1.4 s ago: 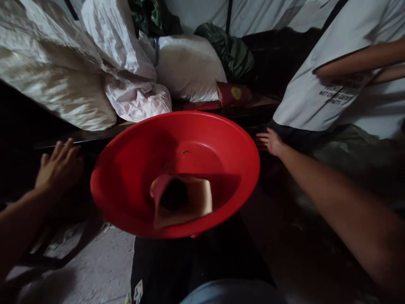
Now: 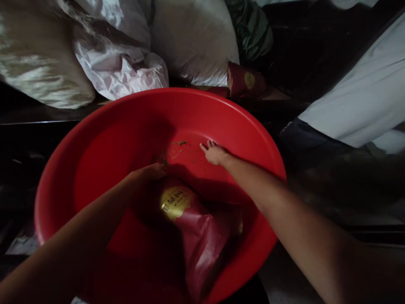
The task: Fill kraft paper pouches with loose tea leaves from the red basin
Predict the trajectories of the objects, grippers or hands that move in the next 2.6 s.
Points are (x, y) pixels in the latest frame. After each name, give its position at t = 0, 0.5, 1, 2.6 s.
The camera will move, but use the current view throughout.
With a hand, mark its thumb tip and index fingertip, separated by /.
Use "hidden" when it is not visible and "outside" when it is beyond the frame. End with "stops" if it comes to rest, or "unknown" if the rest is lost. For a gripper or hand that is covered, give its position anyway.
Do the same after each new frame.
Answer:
right hand: (209, 151)/(205, 139) (197, 160)/(197, 150) (204, 160)/(205, 150) (199, 159)/(200, 149)

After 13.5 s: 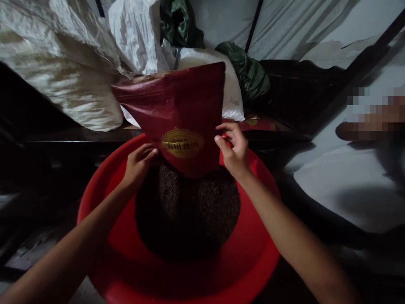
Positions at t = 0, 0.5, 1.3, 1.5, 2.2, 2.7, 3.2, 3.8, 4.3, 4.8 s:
dark red kraft paper pouch with gold label: (177, 120) (181, 155) (187, 153) (184, 153) (178, 157) (178, 158) (187, 164) (188, 163) (186, 156) (189, 161)
left hand: (160, 150)/(158, 146) (161, 156)/(160, 148) (156, 154)/(159, 154) (154, 153)/(156, 155) (158, 158)/(166, 157) (163, 166)/(175, 161) (168, 162)/(171, 148) (169, 167)/(178, 147) stops

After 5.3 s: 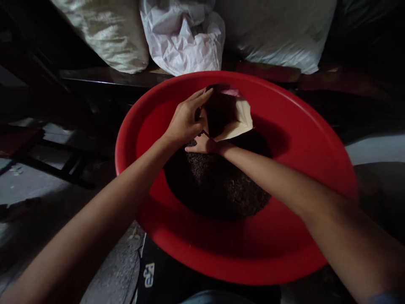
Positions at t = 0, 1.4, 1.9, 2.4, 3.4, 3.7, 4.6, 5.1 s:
dark red kraft paper pouch with gold label: (227, 116) (229, 115) (226, 124) (228, 126) (228, 123) (228, 108) (224, 124) (225, 126)
left hand: (201, 117)/(218, 90) (208, 133)/(231, 110) (205, 127)/(222, 101) (205, 124)/(224, 99) (206, 126)/(227, 97) (207, 129)/(228, 97) (205, 129)/(223, 101) (205, 129)/(224, 102)

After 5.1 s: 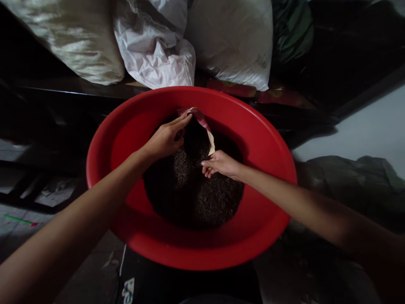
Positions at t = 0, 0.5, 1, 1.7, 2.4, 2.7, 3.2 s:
right hand: (200, 163)/(203, 166) (208, 171)/(202, 170) (207, 173)/(201, 170) (215, 177)/(226, 183) (209, 183)/(211, 184) (212, 184)/(211, 187) (209, 181)/(209, 183)

